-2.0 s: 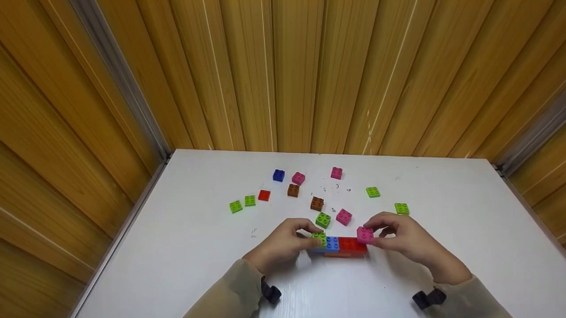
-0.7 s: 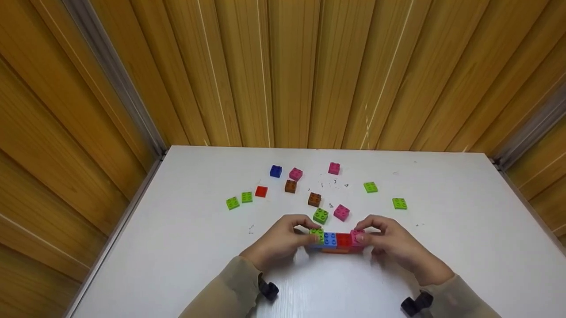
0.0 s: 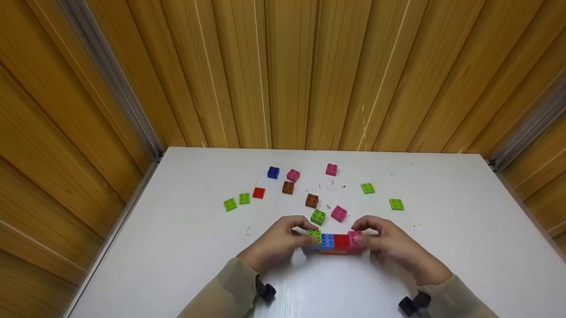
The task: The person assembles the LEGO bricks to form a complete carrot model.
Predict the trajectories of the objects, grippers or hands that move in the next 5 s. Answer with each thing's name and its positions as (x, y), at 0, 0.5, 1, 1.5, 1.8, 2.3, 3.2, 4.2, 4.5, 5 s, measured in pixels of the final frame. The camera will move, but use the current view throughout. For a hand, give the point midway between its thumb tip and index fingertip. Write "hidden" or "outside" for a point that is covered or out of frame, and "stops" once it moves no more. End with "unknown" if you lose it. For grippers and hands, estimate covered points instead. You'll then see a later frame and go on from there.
lime green 2x2 LEGO brick: (317, 216) (317, 216) (317, 216) (319, 216) (318, 216) (316, 215) (312, 205) (322, 216) (325, 221) (328, 226)
left hand: (323, 239) (322, 239) (323, 237) (322, 215) (326, 219) (324, 218) (319, 208) (328, 221) (331, 225) (333, 231)

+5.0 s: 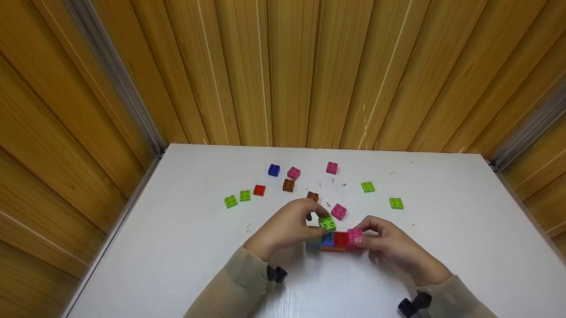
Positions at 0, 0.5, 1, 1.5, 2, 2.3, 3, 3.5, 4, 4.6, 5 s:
lime green 2x2 LEGO brick: (327, 223) (329, 230) (328, 234) stops
left hand: (333, 228) (334, 234) (333, 237) (331, 238) (331, 238) (331, 239) (336, 240) stops
right hand: (359, 241) (359, 241) (359, 242) (358, 241) (358, 241) (359, 241) (358, 242) (357, 241) (358, 242) (359, 238) (357, 215)

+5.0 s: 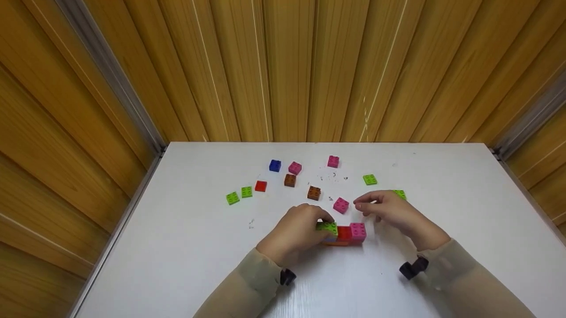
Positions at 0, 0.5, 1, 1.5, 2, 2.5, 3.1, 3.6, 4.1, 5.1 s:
pink 2x2 LEGO brick: (341, 205) (340, 205) (341, 205) (348, 206) (350, 209) (347, 214) (345, 222) (345, 227) stops
right hand: (359, 208) (347, 203) (346, 209) (351, 208) (354, 211) (351, 217) (351, 226) (350, 231) stops

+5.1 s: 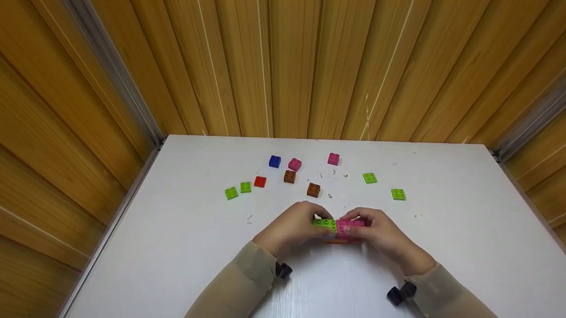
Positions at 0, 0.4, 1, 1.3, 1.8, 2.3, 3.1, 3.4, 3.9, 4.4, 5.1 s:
brown 2x2 LEGO brick: (313, 190) (313, 190) (313, 190) (313, 190) (313, 190) (313, 190) (315, 191) (313, 194) (312, 195) (318, 204) (323, 220)
left hand: (338, 232) (338, 232) (338, 233) (338, 232) (339, 232) (321, 200) (317, 193) (315, 196) (315, 200) (320, 207) (326, 225)
right hand: (347, 228) (346, 229) (346, 228) (352, 228) (360, 231) stops

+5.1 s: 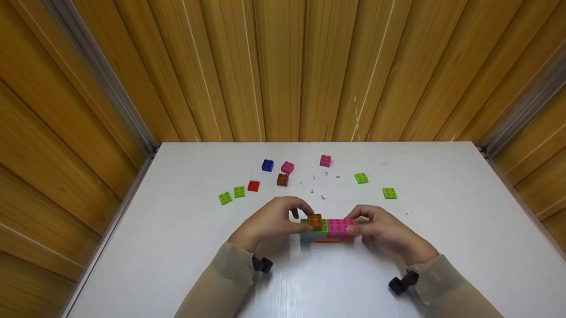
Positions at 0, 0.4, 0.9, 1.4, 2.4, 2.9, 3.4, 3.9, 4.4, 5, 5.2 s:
right hand: (351, 231) (351, 231) (351, 230) (351, 231) (351, 229) (352, 229) (351, 207) (341, 166) (335, 158) (331, 165) (333, 164)

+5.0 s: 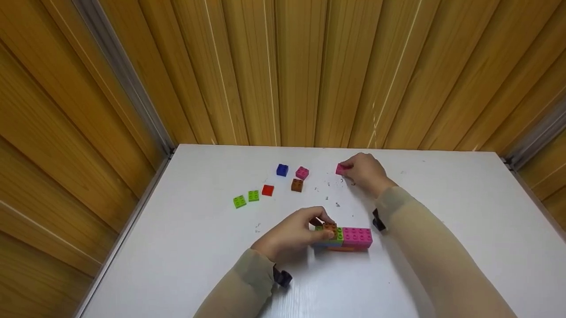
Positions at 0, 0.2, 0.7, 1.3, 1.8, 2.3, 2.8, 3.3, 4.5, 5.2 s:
pink 2x2 LEGO brick: (341, 170) (343, 170) (345, 175) (349, 199) (352, 211) (350, 223) (345, 230) stops
right hand: (346, 172) (349, 171) (352, 177) (357, 202) (361, 216) (358, 227) (352, 233) (350, 234) (349, 237) (358, 236)

